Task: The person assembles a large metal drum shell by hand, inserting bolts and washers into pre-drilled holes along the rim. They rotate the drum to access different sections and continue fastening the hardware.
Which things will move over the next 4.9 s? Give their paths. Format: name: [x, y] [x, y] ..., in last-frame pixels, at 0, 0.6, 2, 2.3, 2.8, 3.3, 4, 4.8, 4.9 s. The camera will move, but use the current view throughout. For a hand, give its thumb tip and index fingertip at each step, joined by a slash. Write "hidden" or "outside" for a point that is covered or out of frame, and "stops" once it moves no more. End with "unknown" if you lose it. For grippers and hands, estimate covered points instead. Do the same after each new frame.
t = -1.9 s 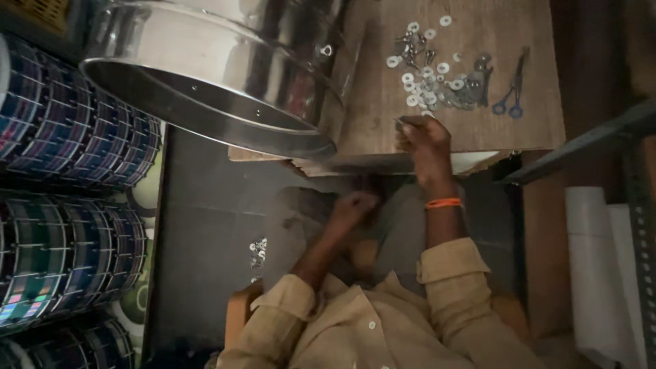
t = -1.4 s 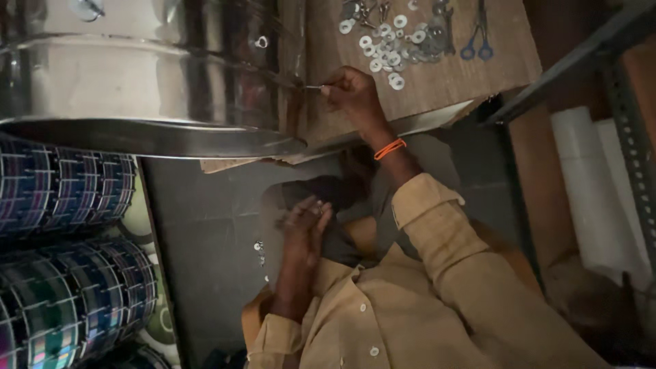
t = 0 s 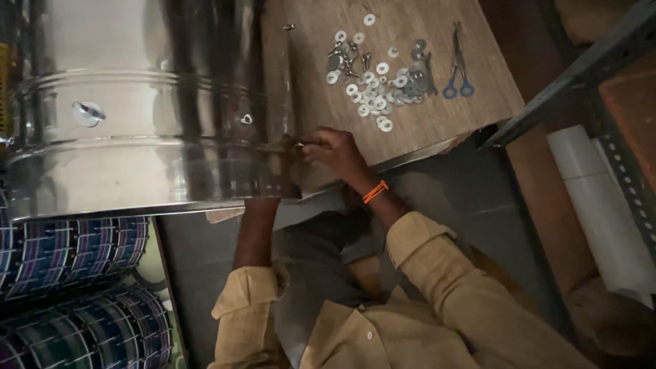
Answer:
left hand: [278, 154]/[274, 142] [281, 150]/[276, 138] [281, 151]/[275, 135] [280, 152]/[274, 134] [280, 152]/[274, 134] [278, 153]/[271, 133] [276, 154]/[269, 132] stops

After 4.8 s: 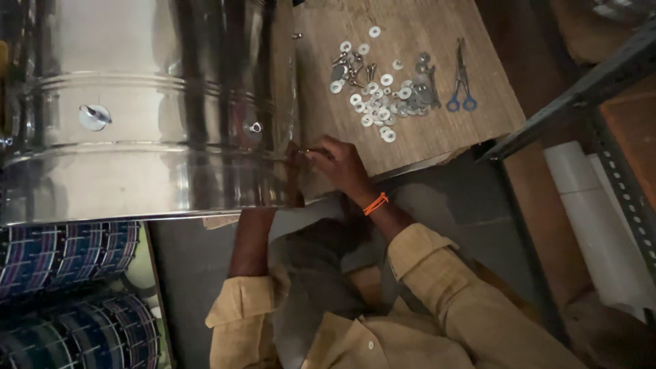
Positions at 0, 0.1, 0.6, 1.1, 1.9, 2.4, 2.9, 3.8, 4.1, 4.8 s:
large steel drum shell: [152, 103] [152, 103] [152, 103] [152, 103] [152, 103] [120, 107] [109, 135] [122, 183] [78, 242] [90, 260]
small metal bolt: [304, 151] [307, 149] [306, 151] [303, 152] [309, 148] [299, 160] [304, 166] hidden hidden hidden
left hand: [275, 159]/[269, 136] [275, 160]/[269, 136] [274, 160]/[268, 134] [275, 159]/[269, 133] [277, 163]/[269, 135] [294, 171]/[279, 146] [311, 165]/[275, 146] [295, 176]/[283, 156] [278, 185]/[236, 160] [291, 215]/[276, 184]
right hand: [310, 155]/[313, 152] [311, 152]/[313, 150] [312, 154]/[312, 152] [308, 155]/[310, 152] [312, 144]/[308, 151] [307, 166]/[306, 157] [308, 178]/[311, 170] [295, 179]/[291, 170] [295, 182]/[294, 175] [298, 178]/[296, 175]

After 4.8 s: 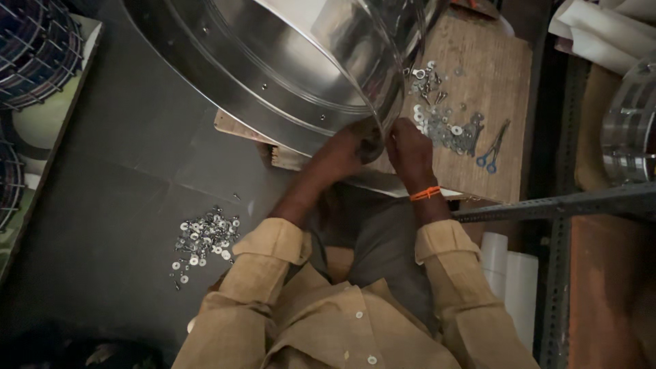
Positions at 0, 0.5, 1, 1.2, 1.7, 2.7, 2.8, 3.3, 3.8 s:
large steel drum shell: [287, 56] [294, 45] [300, 40] [287, 34] [293, 40] [287, 10] [299, 6] [329, 22] [315, 23]
left hand: [374, 158]/[381, 126] [373, 161]/[378, 140] [370, 163]/[378, 142] [371, 162]/[376, 147] [375, 159]/[372, 131] [388, 94]/[381, 71] [391, 102]/[384, 79] [402, 136]/[383, 150] [371, 168]/[362, 160]
right hand: [389, 135]/[393, 130] [393, 132]/[394, 136] [394, 135]/[391, 139] [392, 129]/[391, 140] [401, 143]/[391, 144] [398, 151]/[391, 157] [398, 150]/[393, 157] [390, 155]/[390, 142] [372, 149]/[372, 125]

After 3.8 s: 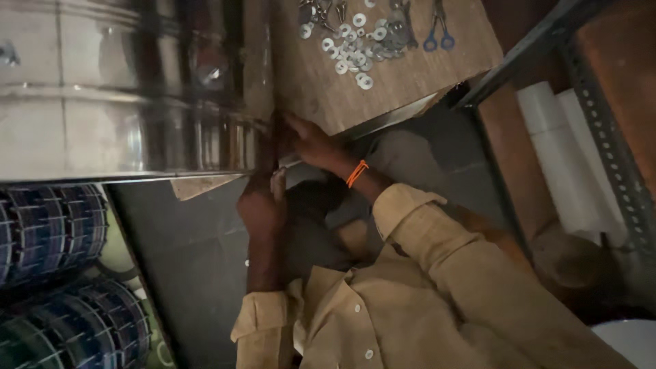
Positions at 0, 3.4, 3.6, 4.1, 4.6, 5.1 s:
large steel drum shell: [133, 87] [171, 139] stops
left hand: [280, 170]/[272, 165] [333, 202]/[329, 192] [333, 202]/[330, 194] [330, 201]/[327, 191] [332, 203]/[331, 192] [333, 200]/[332, 187]
right hand: [288, 136]/[274, 113] [356, 26]/[347, 24] [352, 32]/[339, 30] unknown

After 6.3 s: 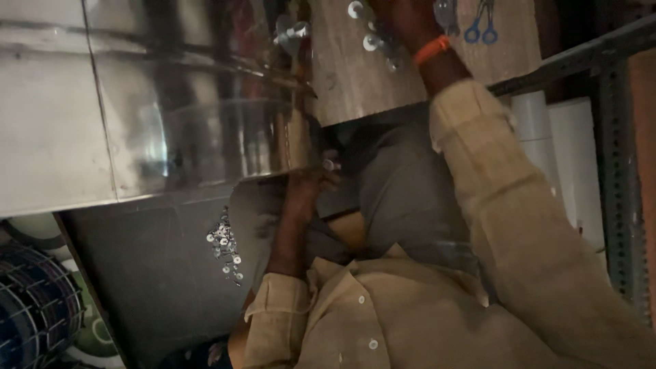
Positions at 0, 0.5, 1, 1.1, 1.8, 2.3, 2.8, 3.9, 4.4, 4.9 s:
small metal bolt: hidden hidden hidden [375, 96] [334, 163] [323, 171] [325, 172] [328, 70] [317, 84] [320, 81]
round metal washer: [331, 163] [334, 170] [329, 163] [329, 166] [317, 163] [320, 164] hidden hidden hidden hidden
left hand: [324, 169]/[333, 164] [330, 168]/[336, 167] [316, 164]/[328, 154] [313, 157]/[328, 152] [313, 163]/[316, 156] [316, 165]/[321, 157] [311, 161]/[321, 154] [309, 217]/[314, 194] [298, 190]/[296, 174] [269, 173]/[274, 167]

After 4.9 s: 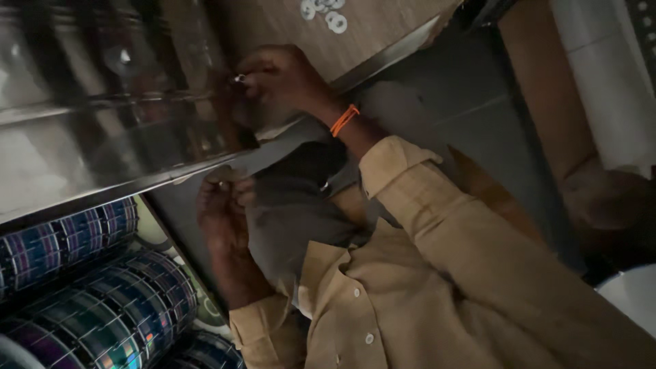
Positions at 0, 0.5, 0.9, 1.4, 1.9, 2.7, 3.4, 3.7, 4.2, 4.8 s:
small metal bolt: [238, 79] [245, 95] [247, 103] [239, 117] [249, 122] [254, 119] [250, 121] [254, 113] [261, 111] [257, 124]
left hand: [221, 179]/[227, 171] [207, 157]/[204, 144] [197, 142]/[167, 121] [194, 141]/[118, 110] [226, 147]/[186, 123] [249, 149]/[224, 135] [249, 141]/[228, 126] [237, 148]/[214, 130] [244, 138]/[218, 126] [233, 153]/[191, 129]
right hand: [249, 80]/[244, 70] [254, 97]/[248, 87] [250, 109]/[252, 98] [250, 120]/[253, 111] [259, 126]/[255, 119] [264, 121]/[259, 115] [260, 129]/[257, 125] [261, 117]/[268, 120] [265, 115]/[268, 118] [266, 128]/[262, 118]

